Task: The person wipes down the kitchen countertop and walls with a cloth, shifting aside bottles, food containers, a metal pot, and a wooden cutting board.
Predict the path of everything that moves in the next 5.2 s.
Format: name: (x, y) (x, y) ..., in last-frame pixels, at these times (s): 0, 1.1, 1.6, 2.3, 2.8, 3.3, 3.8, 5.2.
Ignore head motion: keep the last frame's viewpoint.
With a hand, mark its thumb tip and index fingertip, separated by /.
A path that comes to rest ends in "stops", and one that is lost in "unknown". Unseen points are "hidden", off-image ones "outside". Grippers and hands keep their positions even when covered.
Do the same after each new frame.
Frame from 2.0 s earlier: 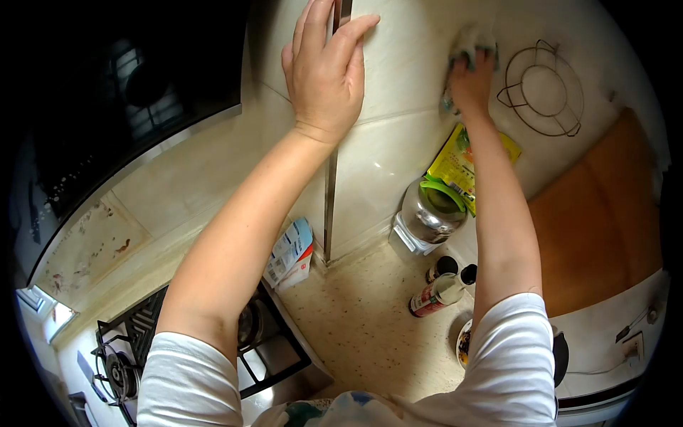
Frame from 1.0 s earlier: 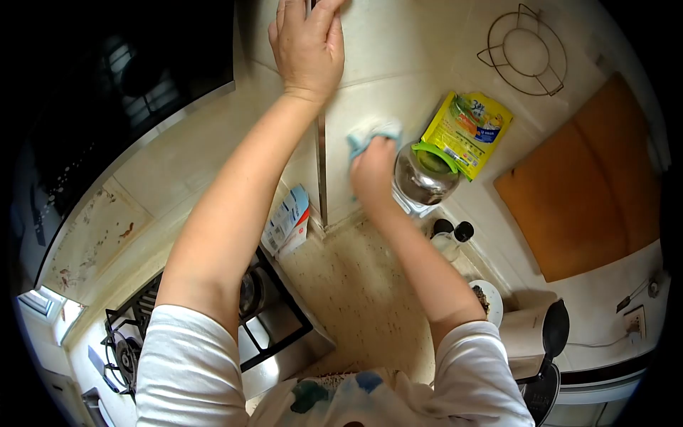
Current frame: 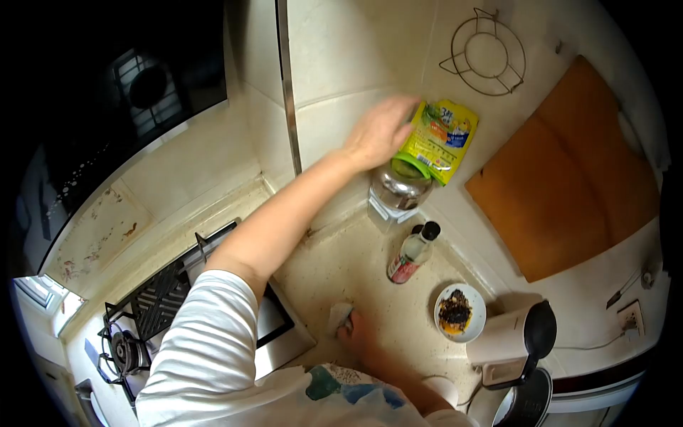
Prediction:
white and blue cleaning cloth: (339, 317) (337, 317) (338, 316) (340, 319) hidden hidden hidden (333, 338)
yellow seasoning pouch: (441, 139) (338, 209) (281, 237) (287, 252) stops
clear bottle with red label: (412, 254) (412, 254) (412, 254) (411, 252) (451, 260) (460, 263) stops
small jar with black lid: (417, 230) (417, 230) (417, 230) (417, 230) (417, 230) (417, 230) (437, 251) (437, 252)
green-handled steel pot with plastic box base: (401, 184) (401, 184) (401, 184) (401, 184) (401, 184) (401, 184) (401, 184) (372, 247)
left hand: (408, 125)/(413, 97) (295, 197)/(300, 193) (248, 204)/(254, 209) (402, 280)/(397, 243) (441, 282)/(434, 250) (415, 268)/(410, 242) (421, 266)/(421, 241) (364, 289)/(340, 249)
right hand: (341, 328)/(342, 314) (342, 322)/(342, 312) (341, 325)/(343, 313) (340, 327)/(348, 314) (337, 329)/(340, 317) (337, 327)/(342, 313) (338, 330)/(343, 321) (343, 346)/(338, 332)

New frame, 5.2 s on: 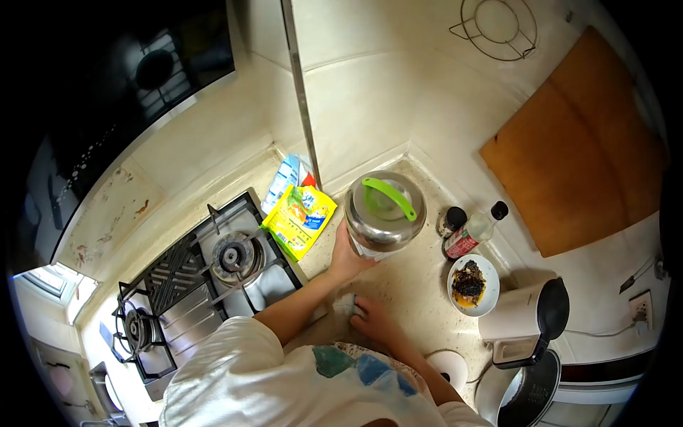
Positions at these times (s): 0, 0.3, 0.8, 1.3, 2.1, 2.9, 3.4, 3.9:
white and blue cleaning cloth: (345, 306) (406, 328) (438, 243) (374, 194) (410, 225) (407, 224) (350, 247) (363, 201)
green-handled steel pot with plastic box base: (384, 211) (372, 262) (366, 288) (373, 294) stops
left hand: (377, 257)/(353, 215) (366, 300)/(346, 251) (341, 305)/(340, 271) (341, 260)/(345, 247) (347, 257)/(348, 243) (346, 246)/(344, 242) (349, 268)/(366, 276) (356, 254)/(356, 246)
right hand: (354, 315)/(350, 300) (410, 329)/(395, 307) (436, 253)/(441, 238) (368, 211)/(371, 207) (398, 241)/(408, 231) (400, 237)/(410, 225) (352, 250)/(344, 237) (367, 201)/(366, 194)

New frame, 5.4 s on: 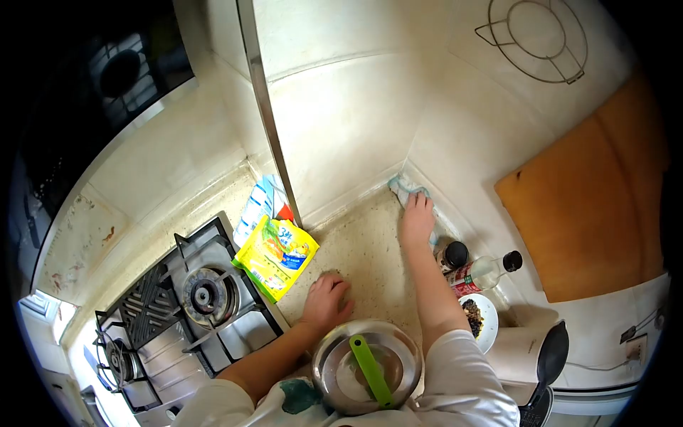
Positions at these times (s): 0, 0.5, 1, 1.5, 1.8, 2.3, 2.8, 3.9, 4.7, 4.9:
white and blue cleaning cloth: (407, 189) (433, 95) (407, 175) (424, 101) (407, 154) (361, 204) (384, 131) (398, 160) (398, 180) (397, 176)
right hand: (411, 206)/(413, 194) (435, 117)/(438, 97) (402, 191)/(404, 177) (427, 125)/(434, 104) (405, 169)/(409, 152) (357, 218)/(361, 199) (370, 154)/(383, 137) (387, 166)/(402, 159) (398, 191)/(403, 179) (405, 186)/(407, 173)

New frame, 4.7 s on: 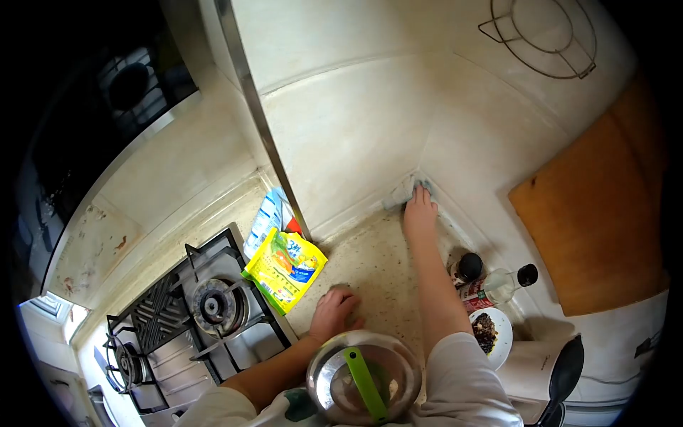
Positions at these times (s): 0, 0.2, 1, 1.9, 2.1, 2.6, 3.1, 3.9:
white and blue cleaning cloth: (410, 190) (409, 185) (429, 150) (428, 110) (440, 27) (426, 134) (426, 90) (403, 144)
right hand: (410, 201)/(415, 189) (417, 196)/(419, 182) (436, 159)/(438, 145) (443, 82)/(450, 75) (433, 40)/(447, 27) (415, 136)/(429, 121) (404, 103)/(418, 90) (386, 158)/(394, 145)

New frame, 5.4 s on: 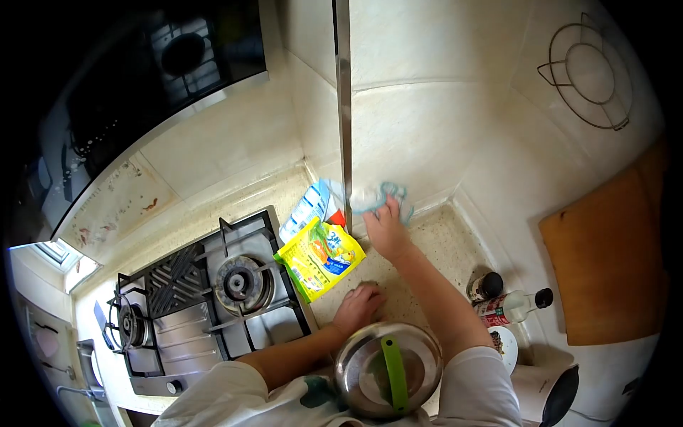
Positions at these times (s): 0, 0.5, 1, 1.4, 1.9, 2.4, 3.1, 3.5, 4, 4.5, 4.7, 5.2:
white and blue cleaning cloth: (381, 200) (398, 147) (379, 227) (403, 167) (397, 219) (452, 99) (462, 154) (477, 148) (453, 198) (478, 154) (454, 198) (460, 185)
right hand: (368, 216)/(361, 205) (391, 161)/(401, 142) (376, 243)/(367, 233) (403, 183)/(406, 165) (396, 219)/(405, 209) (443, 115)/(461, 99) (452, 160)/(462, 148) (468, 161)/(473, 149) (446, 212)/(451, 199) (474, 167)/(478, 154) (453, 205)/(457, 194) (478, 158)/(467, 180)

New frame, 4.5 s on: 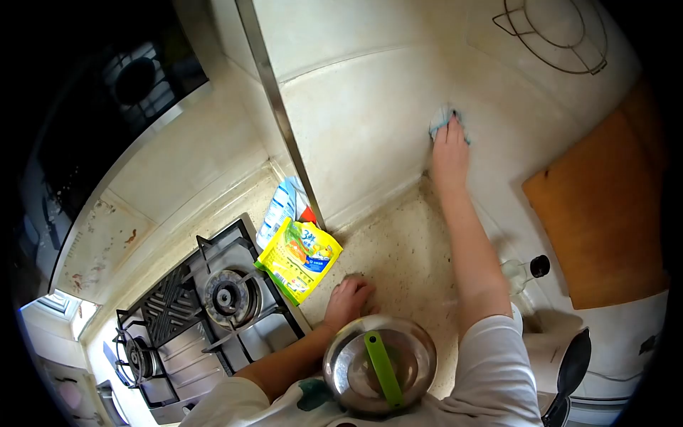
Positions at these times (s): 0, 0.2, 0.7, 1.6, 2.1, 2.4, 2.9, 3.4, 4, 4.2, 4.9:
white and blue cleaning cloth: (445, 122) (428, 172) (432, 158) (430, 151) (429, 150) (431, 147) (430, 154) (453, 126) (449, 151) (438, 188) (431, 176)
right hand: (443, 137)/(445, 122) (429, 179)/(431, 167) (446, 126)/(440, 151) (448, 121)/(444, 144) (447, 121)/(444, 144) (447, 116)/(444, 141) (449, 125)/(445, 146) (449, 149)/(448, 134) (448, 169)/(449, 152) (433, 192)/(439, 183) (455, 148)/(449, 168)

